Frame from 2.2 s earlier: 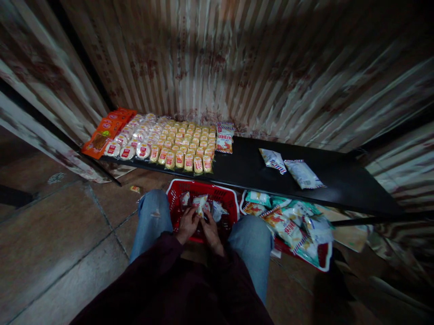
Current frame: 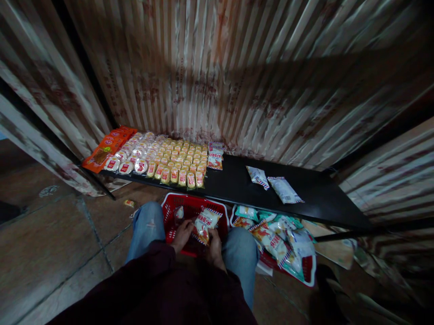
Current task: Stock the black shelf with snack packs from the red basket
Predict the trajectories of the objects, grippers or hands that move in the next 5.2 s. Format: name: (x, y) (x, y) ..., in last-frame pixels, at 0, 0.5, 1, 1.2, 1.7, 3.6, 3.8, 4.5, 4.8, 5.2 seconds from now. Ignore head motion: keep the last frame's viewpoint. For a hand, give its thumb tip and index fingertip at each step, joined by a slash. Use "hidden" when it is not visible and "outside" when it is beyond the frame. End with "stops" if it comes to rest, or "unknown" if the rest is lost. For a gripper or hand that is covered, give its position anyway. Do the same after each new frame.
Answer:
white and orange snack pack with striped ends: (205, 224) (199, 229) (195, 229) (193, 229) (195, 229) (222, 197) (221, 193) (222, 181) (221, 176) (220, 171)
left hand: (193, 224)/(194, 222) (196, 213)/(194, 215) (193, 209)/(190, 214) (191, 210)/(189, 214) (192, 208)/(191, 210) (216, 210)/(215, 196) (216, 207)/(215, 193) (215, 193)/(214, 181) (216, 191)/(215, 178) (217, 190)/(217, 177)
right hand: (209, 229)/(208, 227) (203, 232)/(200, 224) (198, 229)/(197, 224) (197, 231)/(196, 226) (198, 229)/(198, 222) unknown

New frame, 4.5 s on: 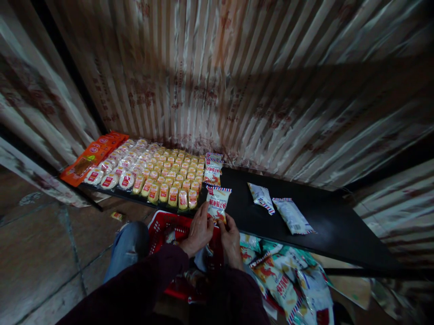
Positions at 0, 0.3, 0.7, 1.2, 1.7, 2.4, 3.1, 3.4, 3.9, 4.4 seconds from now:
white and orange snack pack with striped ends: (217, 204) (216, 197) (215, 190) (214, 185) (213, 181) (214, 180) (212, 179) (212, 178) (212, 179) (210, 184)
left hand: (209, 219)/(209, 202) (210, 216)/(210, 199) (211, 213)/(212, 197) (210, 208)/(212, 193) (210, 206)/(214, 191) (210, 206)/(213, 189) (211, 203)/(212, 187) (211, 205)/(211, 188) (211, 204)/(212, 189) (213, 221)/(218, 208)
right hand: (220, 220)/(222, 213) (220, 212)/(220, 208) (220, 205)/(220, 201) (218, 199)/(218, 196) (217, 195)/(218, 191) (219, 185)/(223, 181) (215, 182)/(219, 178) (214, 183)/(218, 174) (215, 187)/(219, 179) (219, 208)/(219, 201)

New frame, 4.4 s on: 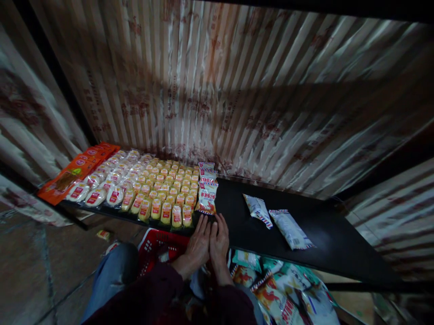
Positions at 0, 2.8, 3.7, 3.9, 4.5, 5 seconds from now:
white and orange snack pack with striped ends: hidden (180, 280) (170, 277) (170, 278) (167, 285) (166, 283)
left hand: (209, 239)/(214, 223) (180, 307)/(178, 293) (167, 289)/(167, 281) (167, 286)/(167, 280) (167, 272)/(167, 269) (164, 266)/(165, 267)
right hand: (215, 225)/(214, 216) (188, 281)/(186, 276) (174, 293)/(177, 272) (171, 296)/(175, 275) (169, 301)/(173, 281) (169, 301)/(172, 283)

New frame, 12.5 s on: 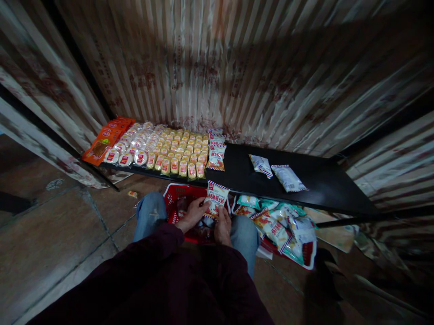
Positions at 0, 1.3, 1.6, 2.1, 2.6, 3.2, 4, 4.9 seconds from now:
white and orange snack pack with striped ends: (215, 200) (222, 190) (221, 186) (222, 178) (222, 173) (220, 169) stops
left hand: (209, 203)/(211, 201) (217, 188)/(216, 188) (216, 183)/(215, 183) (215, 177)/(214, 174) (216, 180)/(215, 168) (216, 180)/(214, 163) (215, 184)/(219, 169) (217, 183)/(220, 167)
right hand: (221, 207)/(216, 205) (226, 189)/(223, 189) (226, 184)/(222, 184) (227, 173)/(223, 175) (227, 168)/(225, 169) (225, 170)/(228, 166) (222, 170)/(226, 165) (222, 160)/(224, 157)

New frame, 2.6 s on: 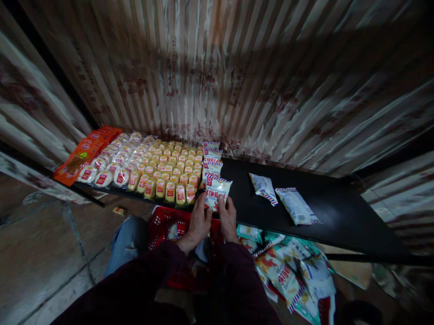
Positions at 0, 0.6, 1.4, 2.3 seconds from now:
right hand: (220, 197)/(218, 194) (218, 197)/(223, 189) (215, 195)/(220, 188) (215, 182)/(219, 176)

